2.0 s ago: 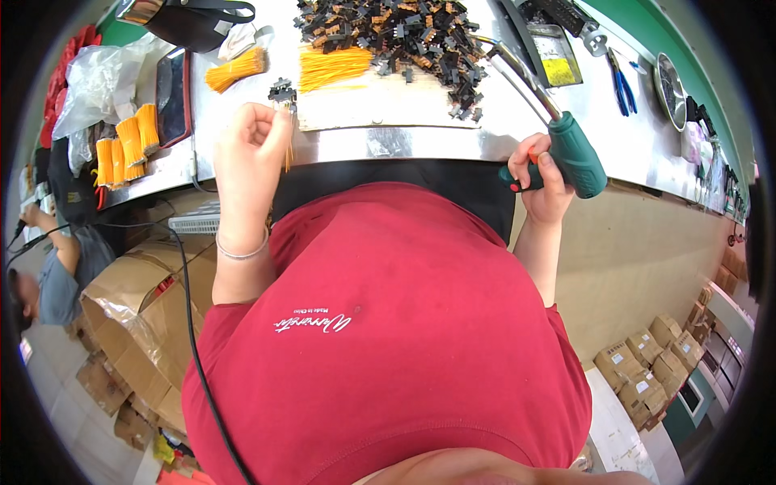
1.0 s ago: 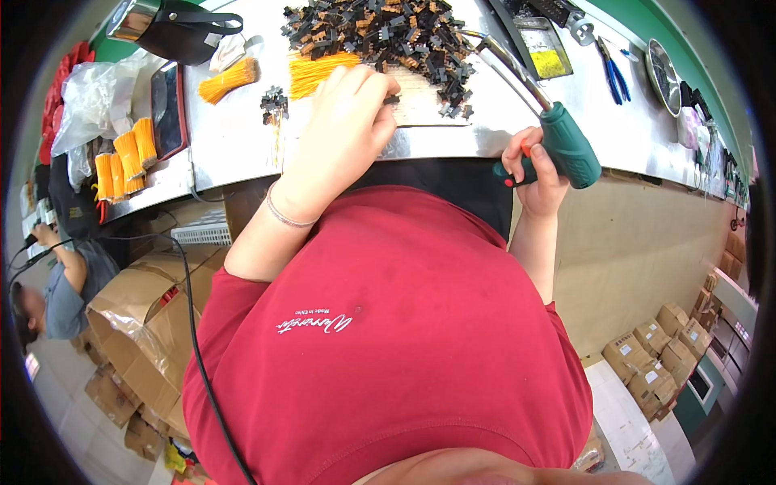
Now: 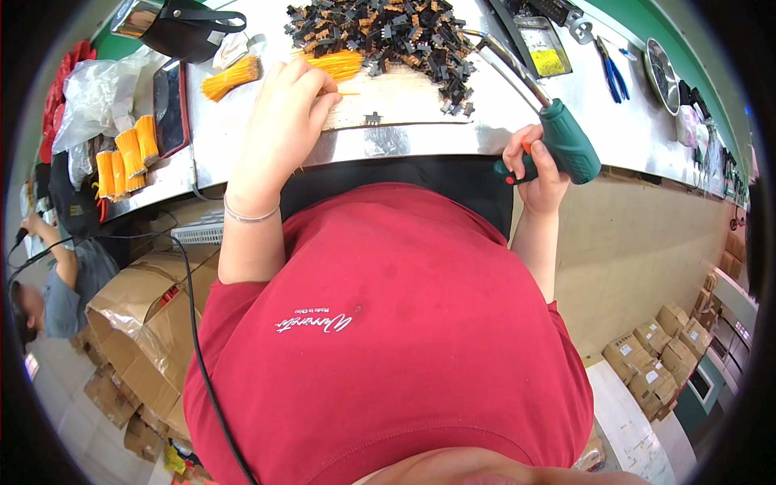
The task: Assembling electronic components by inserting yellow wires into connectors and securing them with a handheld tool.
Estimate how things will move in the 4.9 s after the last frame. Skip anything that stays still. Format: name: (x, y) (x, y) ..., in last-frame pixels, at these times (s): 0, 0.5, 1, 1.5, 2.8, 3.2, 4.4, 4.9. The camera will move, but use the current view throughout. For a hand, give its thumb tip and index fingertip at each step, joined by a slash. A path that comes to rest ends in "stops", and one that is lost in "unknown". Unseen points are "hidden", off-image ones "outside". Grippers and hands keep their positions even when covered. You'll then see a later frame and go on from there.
green soldering gun: (558, 120) (557, 120) (560, 121) (561, 125) (505, 201) stops
few thin yellow wires: (343, 95) (343, 92) (351, 96) hidden (377, 134) hidden (374, 157) (379, 134)
left hand: (332, 98)/(328, 88) (335, 92)/(327, 89) (341, 99)/(335, 93) (348, 105)/(339, 100) (370, 138)/(364, 149) unknown
right hand: (535, 143)/(524, 148) (535, 143)/(524, 148) (539, 147)/(529, 141) (539, 151)/(529, 149) (475, 216)/(471, 213) stops

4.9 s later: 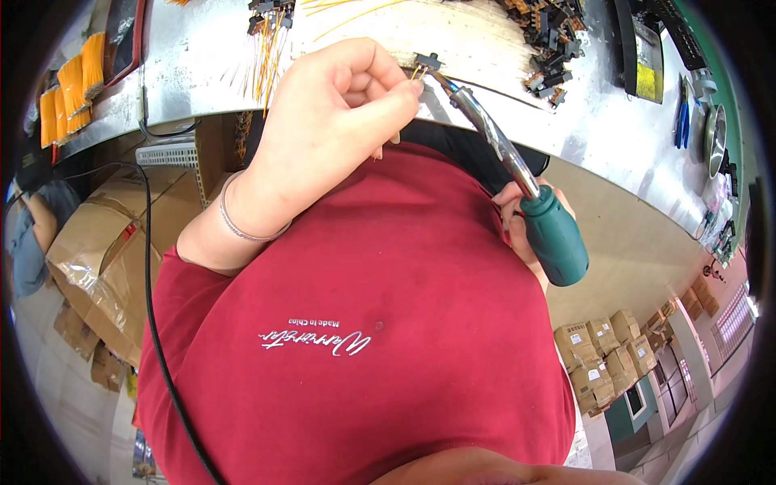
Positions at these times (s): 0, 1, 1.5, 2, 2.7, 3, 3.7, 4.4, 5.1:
green soldering gun: (541, 209) (554, 212) (604, 237) (610, 252) (605, 224) (599, 211) (599, 207) (596, 216) (593, 213)
small black connector: (427, 62) (418, 69) (266, 4) (229, 19) stops
small black connector: hidden hidden hidden hidden (429, 46) (429, 46) (429, 46) (423, 56) (421, 60)
few thin yellow wires: (415, 79) (401, 81) (284, 86) (265, 73) (239, 56) hidden hidden hidden hidden
left hand: (418, 90)/(402, 102) (401, 87)/(387, 99) (286, 20)/(269, 17) (529, 107)/(562, 105) unknown
right hand: (499, 207)/(498, 202) (510, 208)/(515, 203) (565, 240)/(574, 208) (578, 251)/(587, 228) (571, 227)/(578, 204) (562, 209)/(568, 192) (564, 208)/(566, 191) (562, 215)/(567, 195) (560, 214)/(566, 194)

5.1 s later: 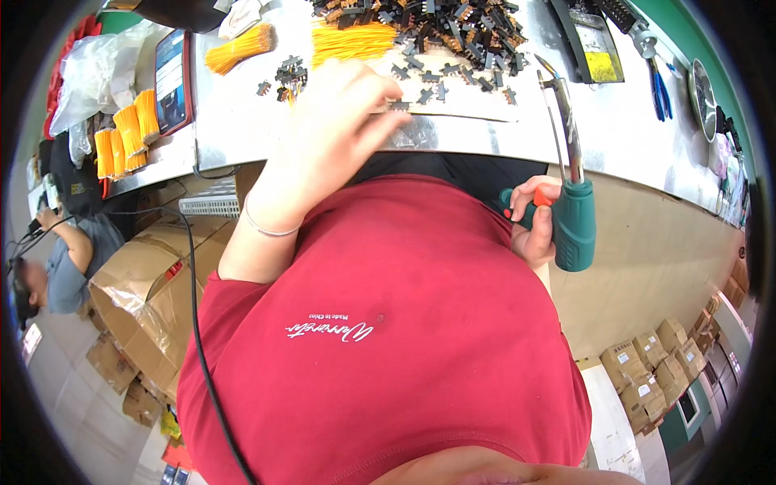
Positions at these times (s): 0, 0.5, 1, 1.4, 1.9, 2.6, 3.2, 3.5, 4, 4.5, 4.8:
green soldering gun: (576, 199) (572, 198) (567, 197) (561, 197) (540, 199) (522, 205) (524, 207) (530, 212) (525, 211) (530, 210) (536, 207)
few thin yellow wires: hidden (375, 62) (357, 63) (352, 62) (359, 150) (393, 117) (394, 117) (394, 116) (394, 154) stops
left hand: (393, 113)/(386, 94) (368, 66)/(357, 57) (368, 63)/(362, 56) (366, 65)/(361, 55) (378, 103)/(377, 111) (394, 122)/(385, 137) (395, 122)/(387, 137) (394, 120)/(385, 136) (401, 123)/(390, 136) stops
right hand: (546, 208)/(547, 188) (540, 212)/(545, 188) (536, 209)/(539, 188) (528, 210)/(532, 189) (513, 210)/(507, 193) (492, 223)/(494, 208) (491, 224)/(489, 215) (496, 221)/(491, 215) (492, 222)/(487, 212) (494, 221)/(492, 211) (503, 213)/(505, 207)

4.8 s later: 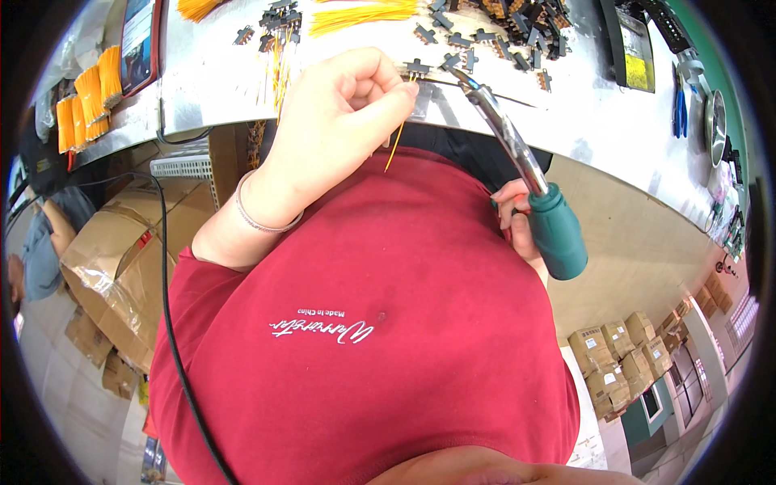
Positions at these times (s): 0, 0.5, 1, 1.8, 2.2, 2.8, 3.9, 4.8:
green soldering gun: (547, 204) (579, 218) (571, 205) (560, 197) (556, 197) stops
small black connector: (417, 68) (353, 80) hidden hidden hidden hidden hidden hidden
few thin yellow wires: (400, 129) (328, 134) hidden hidden hidden hidden hidden hidden
few thin yellow wires: hidden hidden hidden hidden (391, 19) (394, 17) (343, 22) (412, 62)
left hand: (413, 90)/(397, 104) (347, 71)/(339, 83) (384, 52)/(375, 39) (381, 47)/(383, 32) (393, 23)/(391, 10) (399, 22)/(397, 10) (371, 17)/(374, 8) (401, 75)/(397, 70)
right hand: (511, 205)/(513, 198) (531, 238)/(537, 188) (514, 211)/(534, 187) (506, 204)/(519, 185) (506, 202)/(511, 188) (507, 204)/(517, 181) (503, 202)/(512, 183) (500, 199)/(508, 185)

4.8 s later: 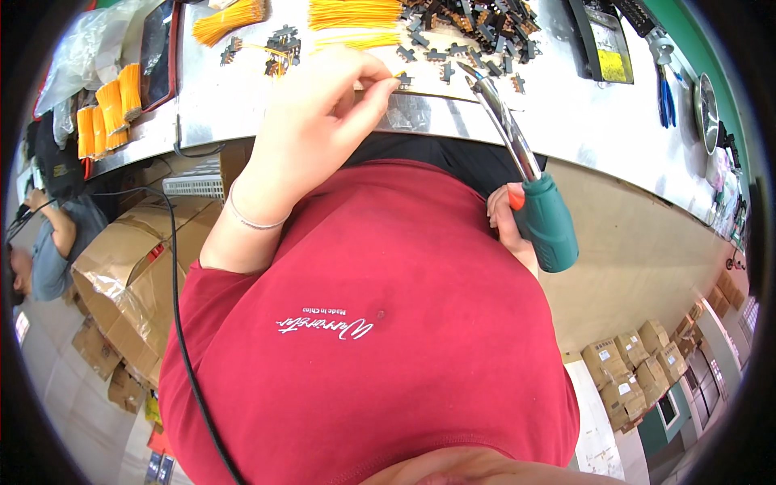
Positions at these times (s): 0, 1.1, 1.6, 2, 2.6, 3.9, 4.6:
green soldering gun: (541, 194) (519, 197) (516, 196) (519, 199) (519, 195) stops
few thin yellow wires: (395, 79) hidden (392, 102) (392, 100) (394, 135) hidden (383, 144)
right hand: (493, 202)/(498, 189) (477, 215)/(479, 205) (476, 214)/(480, 205) (477, 214)/(479, 206) (478, 214)/(481, 209) (478, 212)/(483, 205) (481, 206)/(486, 197)

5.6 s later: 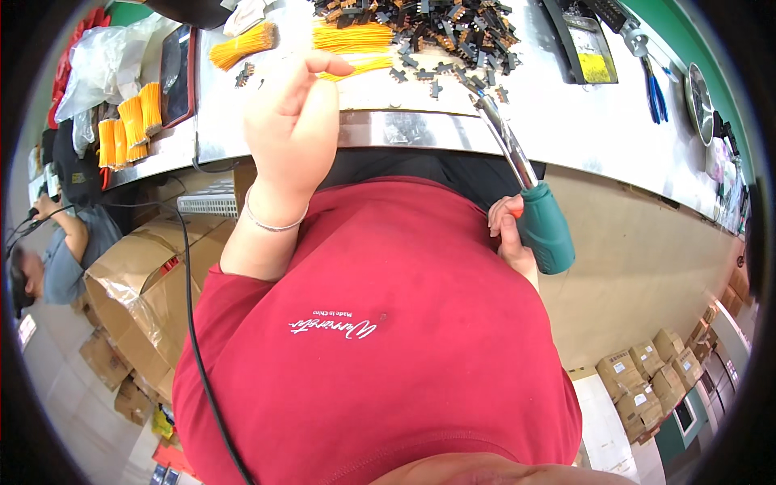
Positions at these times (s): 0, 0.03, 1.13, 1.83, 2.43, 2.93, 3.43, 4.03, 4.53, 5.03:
green soldering gun: (538, 202) (539, 203) (533, 196) (536, 195) (553, 190) (527, 184) (513, 186) (511, 199) stops
few thin yellow wires: hidden hidden (368, 72) (371, 65) (382, 96) (449, 177) (437, 168) (387, 108) stops
left hand: (322, 83)/(344, 61) (329, 79)/(349, 57) (367, 79)/(367, 64) (367, 64)/(359, 58) (383, 98)/(387, 88) (438, 182)/(435, 192) (426, 171)/(425, 182) (383, 114)/(384, 127) stops
right hand: (500, 212)/(501, 214) (500, 211)/(501, 212) (496, 207)/(494, 207) (496, 210)/(500, 192) (507, 211)/(515, 187) (471, 216)/(484, 188) (462, 224)/(467, 170) (479, 217)/(482, 207) stops

